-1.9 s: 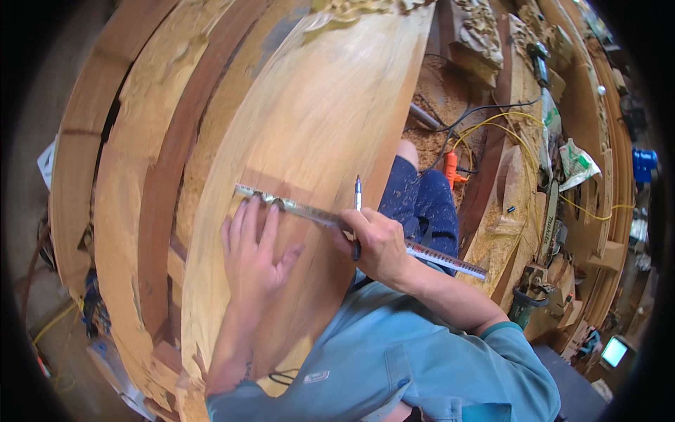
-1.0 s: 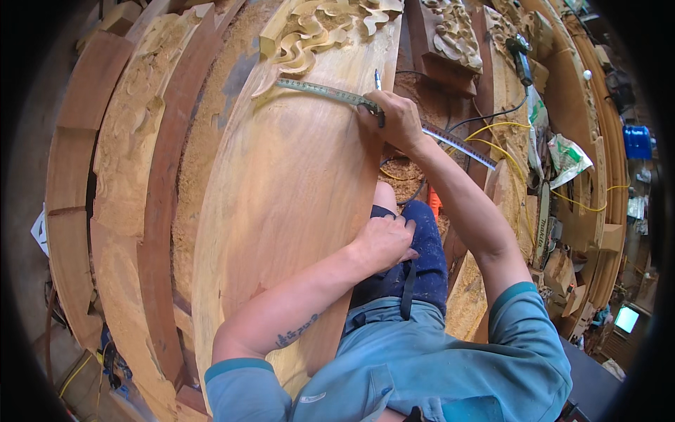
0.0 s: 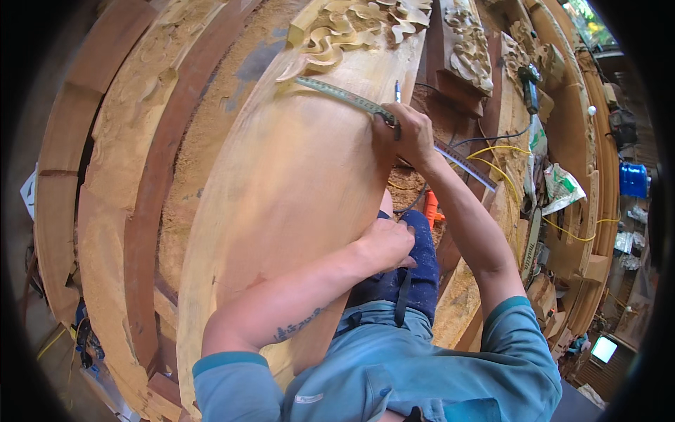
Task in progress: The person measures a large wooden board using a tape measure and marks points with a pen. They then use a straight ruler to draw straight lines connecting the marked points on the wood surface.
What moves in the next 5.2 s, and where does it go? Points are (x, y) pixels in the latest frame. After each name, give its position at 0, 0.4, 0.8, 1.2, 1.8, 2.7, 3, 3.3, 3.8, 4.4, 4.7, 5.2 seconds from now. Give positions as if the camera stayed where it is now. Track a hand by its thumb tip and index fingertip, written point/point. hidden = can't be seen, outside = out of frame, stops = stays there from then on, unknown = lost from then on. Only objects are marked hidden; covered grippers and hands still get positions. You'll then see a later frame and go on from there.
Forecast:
long steel ruler: (405, 124) (406, 126) (403, 124) (407, 114) (406, 123) (440, 152) (424, 181) (440, 246) (443, 246) (287, 217) (240, 224) (221, 222)
white and black pen: (398, 105) (395, 106) (394, 105) (407, 99) (399, 105) (462, 166) (503, 160) (344, 77) (333, 81) (443, 134) (233, 174) (251, 147)
left hand: (413, 266)/(403, 237) (412, 267)/(401, 238) (414, 266)/(402, 239) (416, 262)/(404, 244) (416, 265)/(403, 236) (434, 159)/(431, 176) (428, 168)/(427, 193) (444, 235)/(443, 247) (441, 231)/(441, 246) (293, 209)/(318, 183) (246, 347)/(247, 315) (207, 304)/(198, 277)
right hand: (378, 117)/(385, 111) (375, 118)/(383, 112) (377, 117)/(382, 108) (381, 117)/(385, 109) (378, 117)/(384, 108) (439, 167)/(446, 156) (492, 151)/(480, 135) (334, 72)/(328, 72) (324, 77)/(322, 77) (406, 170)/(411, 130) (260, 202)/(252, 197) (247, 187)/(244, 160)

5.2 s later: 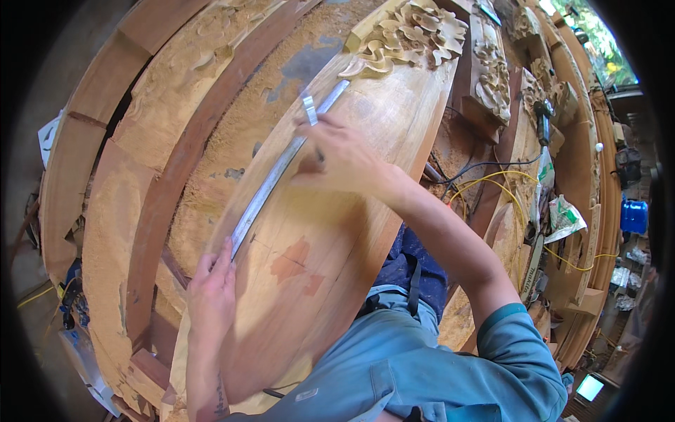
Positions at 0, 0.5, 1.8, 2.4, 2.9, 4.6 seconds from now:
long steel ruler: (269, 185) (278, 178) (281, 182) (277, 190) (270, 201) (284, 185)
white and black pen: (313, 122) (369, 87) (375, 84) (364, 72) (331, 107) (361, 62)
left hand: (231, 268)/(229, 237) (234, 270)/(234, 240) (237, 275)/(240, 245) (239, 276)/(241, 244) (240, 274)/(244, 241) (237, 280)/(241, 249)
right hand: (301, 158)/(305, 132) (358, 95)/(367, 80) (367, 82)/(366, 82) (348, 75)/(366, 84) (312, 116)/(325, 115) (353, 67)/(365, 75)

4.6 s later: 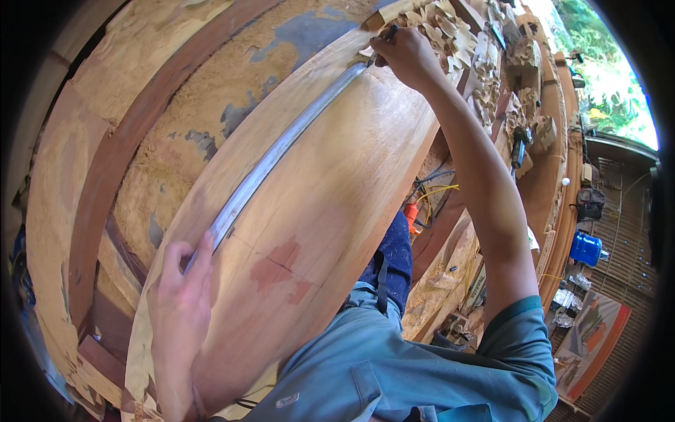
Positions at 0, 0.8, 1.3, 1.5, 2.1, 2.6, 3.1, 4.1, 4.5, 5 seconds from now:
long steel ruler: (269, 160) (216, 222) (312, 326) (301, 326) (253, 399) (235, 401) (236, 408) (241, 416) (219, 409) (326, 299)
white and black pen: (384, 42) (456, 150) (360, 268) (311, 282) (178, 376) (170, 378) (174, 377) (181, 389) (170, 384) (436, 249)
left hand: (201, 273)/(209, 235) (188, 310)/(178, 287) (270, 358)/(270, 348) (271, 361)/(263, 351) (262, 397)/(266, 389) (231, 400)/(227, 395) (228, 405)/(231, 396) (218, 402)/(220, 397) (218, 405)/(217, 398) (271, 316)/(255, 326)
right hand: (374, 44)/(381, 56) (433, 161)/(439, 141) (355, 289)/(353, 285) (325, 300)/(323, 304) (209, 370)/(202, 374) (200, 382)/(185, 382) (214, 388)/(188, 380) (220, 396)/(188, 395) (220, 396)/(185, 383) (416, 271)/(423, 266)

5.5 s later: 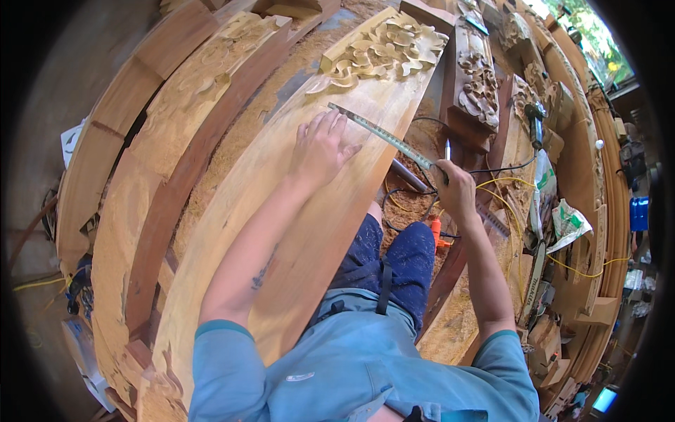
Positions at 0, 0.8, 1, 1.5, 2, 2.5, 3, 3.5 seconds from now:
long steel ruler: (427, 165) (411, 139) (411, 138) (405, 139) (400, 137) (416, 149) (381, 232) (215, 385)
white and black pen: (447, 158) (440, 134) (424, 122) (403, 119) (407, 121) (424, 131) (400, 207) (214, 374)
left hand: (357, 149)/(343, 114) (360, 140)/(340, 111) (360, 141)/(341, 112) (356, 142)/(338, 112) (351, 141)/(339, 116) (340, 125)/(331, 122) (340, 226)/(350, 217) (212, 394)/(205, 374)
right hand: (434, 169)/(437, 165) (422, 148)/(431, 143) (400, 140)/(412, 130) (382, 134)/(392, 131) (382, 138)/(393, 134) (397, 143)/(408, 143) (368, 234)/(380, 224) (237, 388)/(216, 386)

